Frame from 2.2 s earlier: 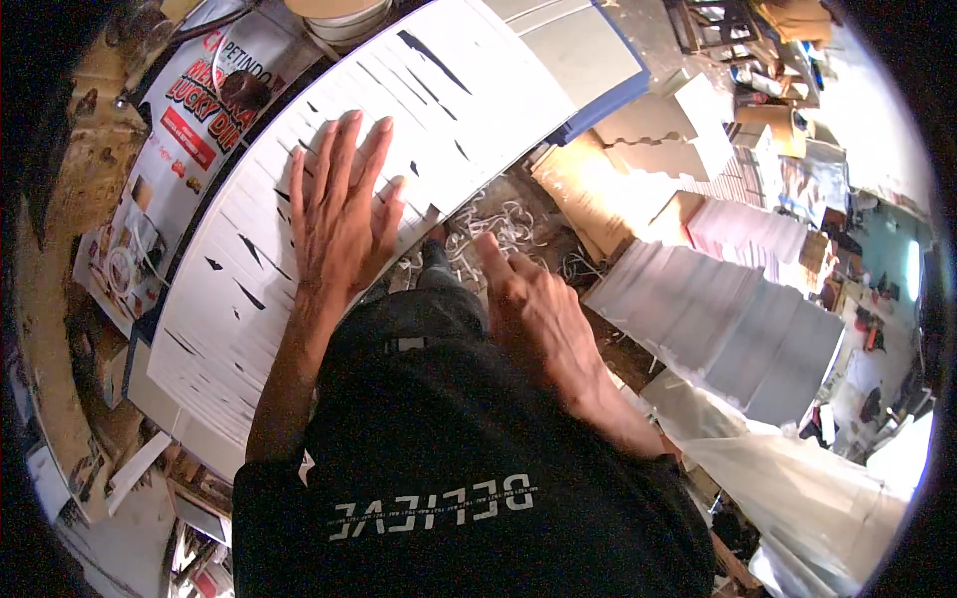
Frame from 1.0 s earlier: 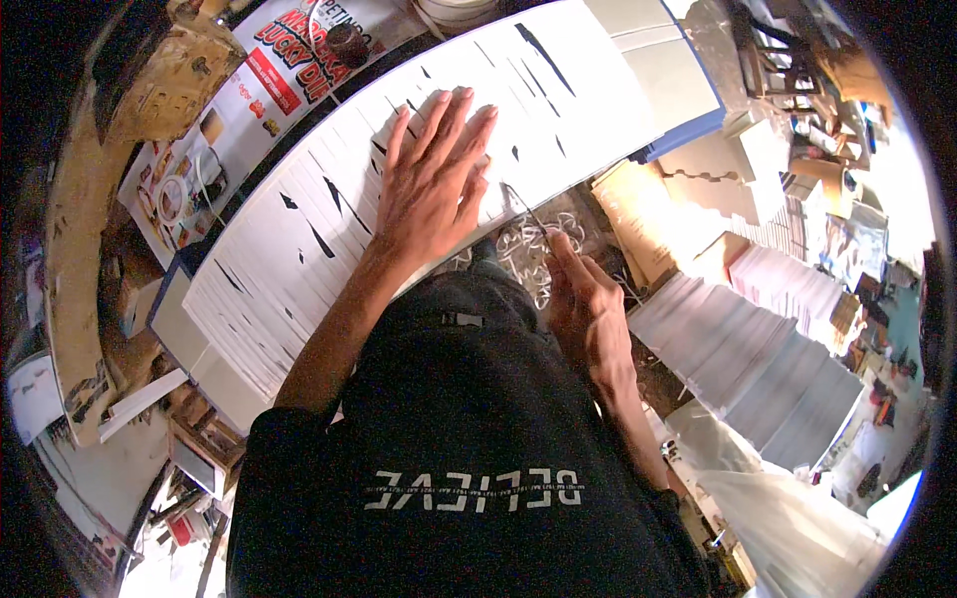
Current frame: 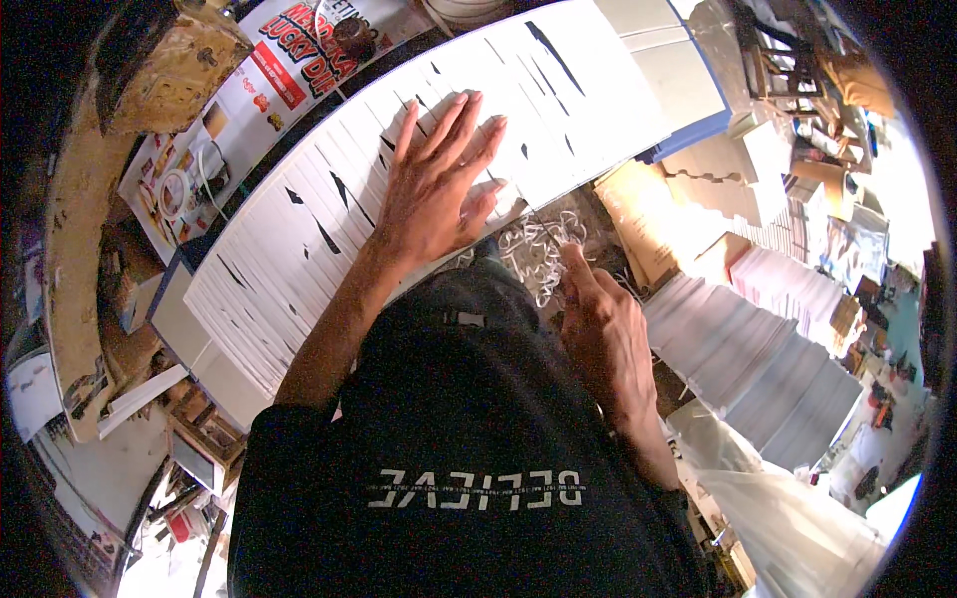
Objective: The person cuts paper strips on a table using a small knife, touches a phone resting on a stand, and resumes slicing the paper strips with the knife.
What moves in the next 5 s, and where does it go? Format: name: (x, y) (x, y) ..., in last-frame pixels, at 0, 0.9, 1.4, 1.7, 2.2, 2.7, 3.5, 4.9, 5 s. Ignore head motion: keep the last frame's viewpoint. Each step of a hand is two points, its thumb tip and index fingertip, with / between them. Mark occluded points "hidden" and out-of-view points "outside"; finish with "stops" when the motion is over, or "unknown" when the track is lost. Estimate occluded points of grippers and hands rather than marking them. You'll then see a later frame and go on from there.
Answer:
small knife: (550, 235) (525, 217) (526, 218) (526, 217) (526, 216) (544, 236) (511, 225) (524, 241) (531, 268)
left hand: (494, 184)/(501, 116) (488, 191)/(490, 127) (486, 189)/(491, 128) (488, 189)/(491, 127) (488, 187)/(496, 126) (479, 184)/(487, 127) (479, 201)/(480, 136) (475, 190)/(477, 128) (472, 193)/(475, 129)
right hand: (574, 285)/(565, 245) (547, 279)/(542, 215) (544, 266)/(538, 227) (549, 279)/(540, 217) (550, 270)/(541, 228) (570, 293)/(555, 263) (534, 282)/(527, 225) (552, 297)/(544, 271) (552, 303)/(543, 287)

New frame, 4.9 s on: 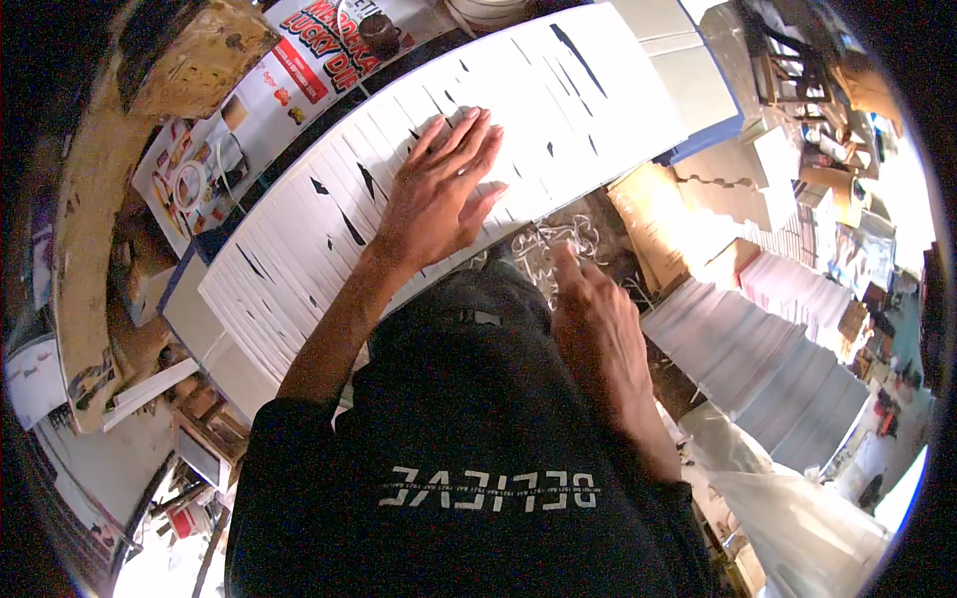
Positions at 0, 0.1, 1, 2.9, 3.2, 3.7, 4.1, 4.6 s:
small knife: (546, 239) (551, 267) (526, 234) (526, 228) (523, 228) (538, 247) (532, 239) (524, 240)
left hand: (499, 188)/(502, 127) (496, 191)/(500, 128) (494, 206)/(491, 142) (493, 203)/(494, 140) (493, 205)/(493, 142) (491, 204)/(493, 143) (488, 203)/(491, 141) (479, 214)/(475, 150)
right hand: (573, 295)/(564, 269) (571, 302)/(563, 286) (549, 284)/(542, 240) (542, 278)/(537, 236) (545, 275)/(539, 236) (560, 295)/(551, 252) (560, 287)/(550, 259) (543, 284)/(544, 254)

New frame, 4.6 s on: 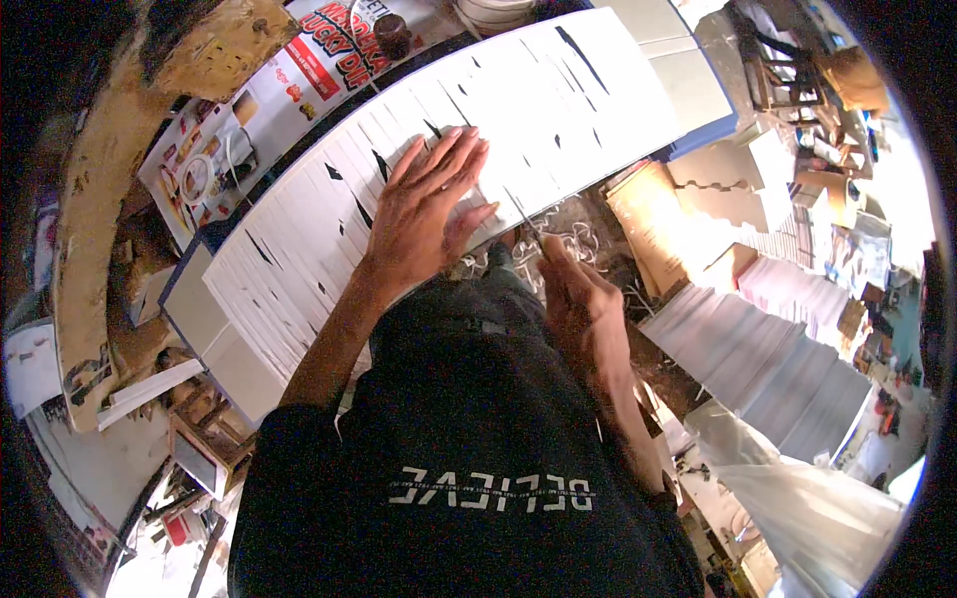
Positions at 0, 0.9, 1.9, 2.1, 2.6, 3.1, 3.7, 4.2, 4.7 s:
small knife: (532, 229) (530, 242) (531, 240) (514, 232) (524, 250) (519, 279) (505, 240) stops
right hand: (552, 271)/(552, 242) (556, 283)/(545, 254) (549, 288)/(542, 243) (534, 284)/(524, 240) (548, 301)/(539, 258) (539, 301)/(538, 301) (519, 284)/(514, 247) stops

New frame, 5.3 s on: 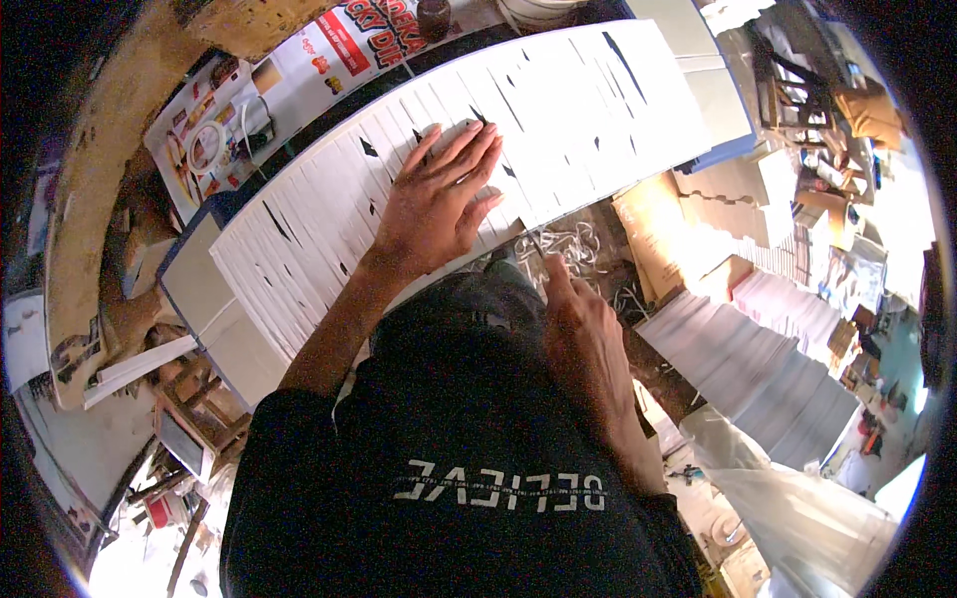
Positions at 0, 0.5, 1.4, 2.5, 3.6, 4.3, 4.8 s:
small knife: (538, 248) (520, 255) (513, 229) (518, 261) (509, 247) (521, 267) (493, 251)
left hand: (496, 196)/(498, 141) (492, 191)/(501, 136) (478, 201)/(487, 136) (478, 197)/(490, 139) (479, 214)/(494, 142) (477, 217)/(491, 137) (471, 226)/(492, 140)
right hand: (560, 300)/(553, 270) (541, 290)/(538, 285) (526, 278)/(522, 226) (540, 330)/(534, 264) (534, 306)/(516, 242) (553, 337)/(530, 276) (512, 306)/(500, 251)

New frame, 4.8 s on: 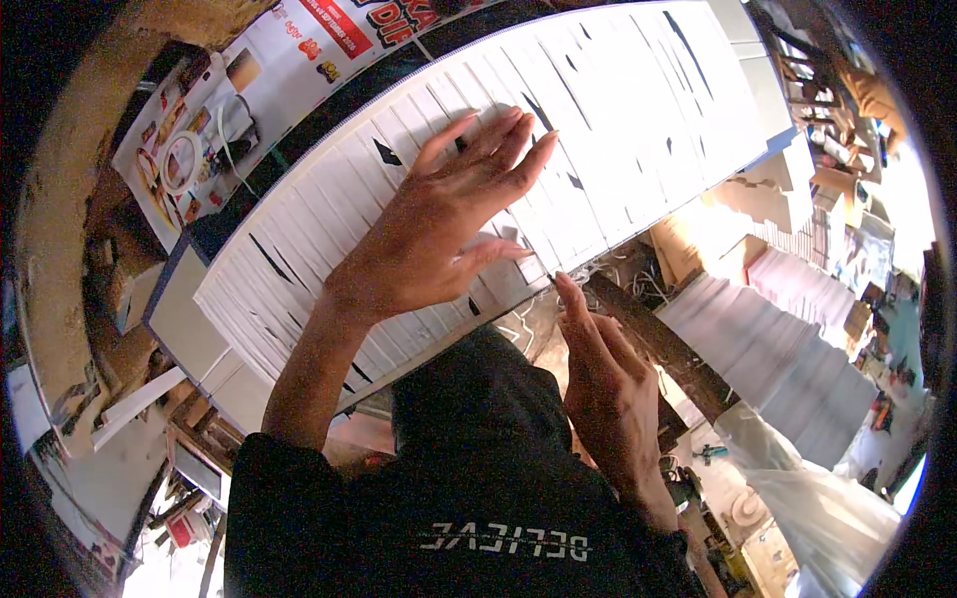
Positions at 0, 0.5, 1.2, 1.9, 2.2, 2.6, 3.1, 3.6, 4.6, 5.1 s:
small knife: (550, 277) (552, 280) (556, 284) (544, 298) (571, 294) (536, 286) (548, 300) (562, 337) (537, 318) (524, 295)
right hand: (573, 340)/(562, 280) (580, 346)/(564, 283) (589, 360)/(570, 291) (578, 364)/(558, 307) (592, 363)/(586, 302) (564, 351)/(549, 289) (576, 379)/(560, 307) (601, 405)/(580, 336) (569, 391)/(547, 321) (562, 376)/(538, 299)

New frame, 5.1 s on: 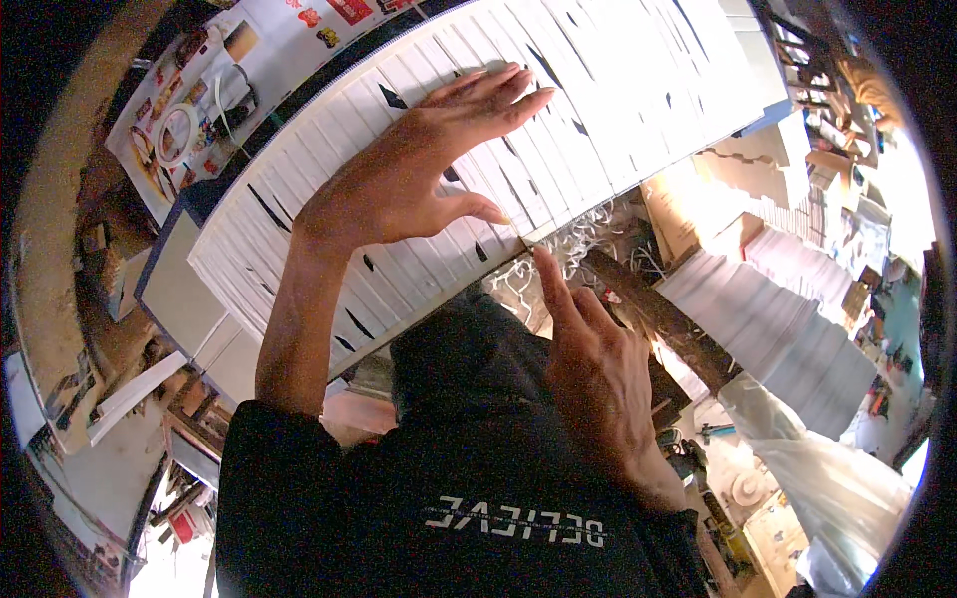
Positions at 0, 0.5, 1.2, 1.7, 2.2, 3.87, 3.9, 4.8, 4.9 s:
small knife: (529, 247) (555, 271) (526, 267) (554, 301) (483, 231) (488, 254) stops
left hand: (493, 213)/(551, 93) (490, 191)/(542, 91) (500, 185)/(526, 85) (493, 188)/(514, 96) (441, 212)/(438, 132) (449, 243)/(433, 148) stops
right hand: (571, 331)/(544, 250) (581, 358)/(563, 285) (555, 355)/(540, 272) (570, 370)/(563, 306) (521, 299)/(492, 231) (521, 318)/(506, 255) (519, 319)/(504, 256) (517, 327)/(496, 259) (518, 334)/(498, 262)

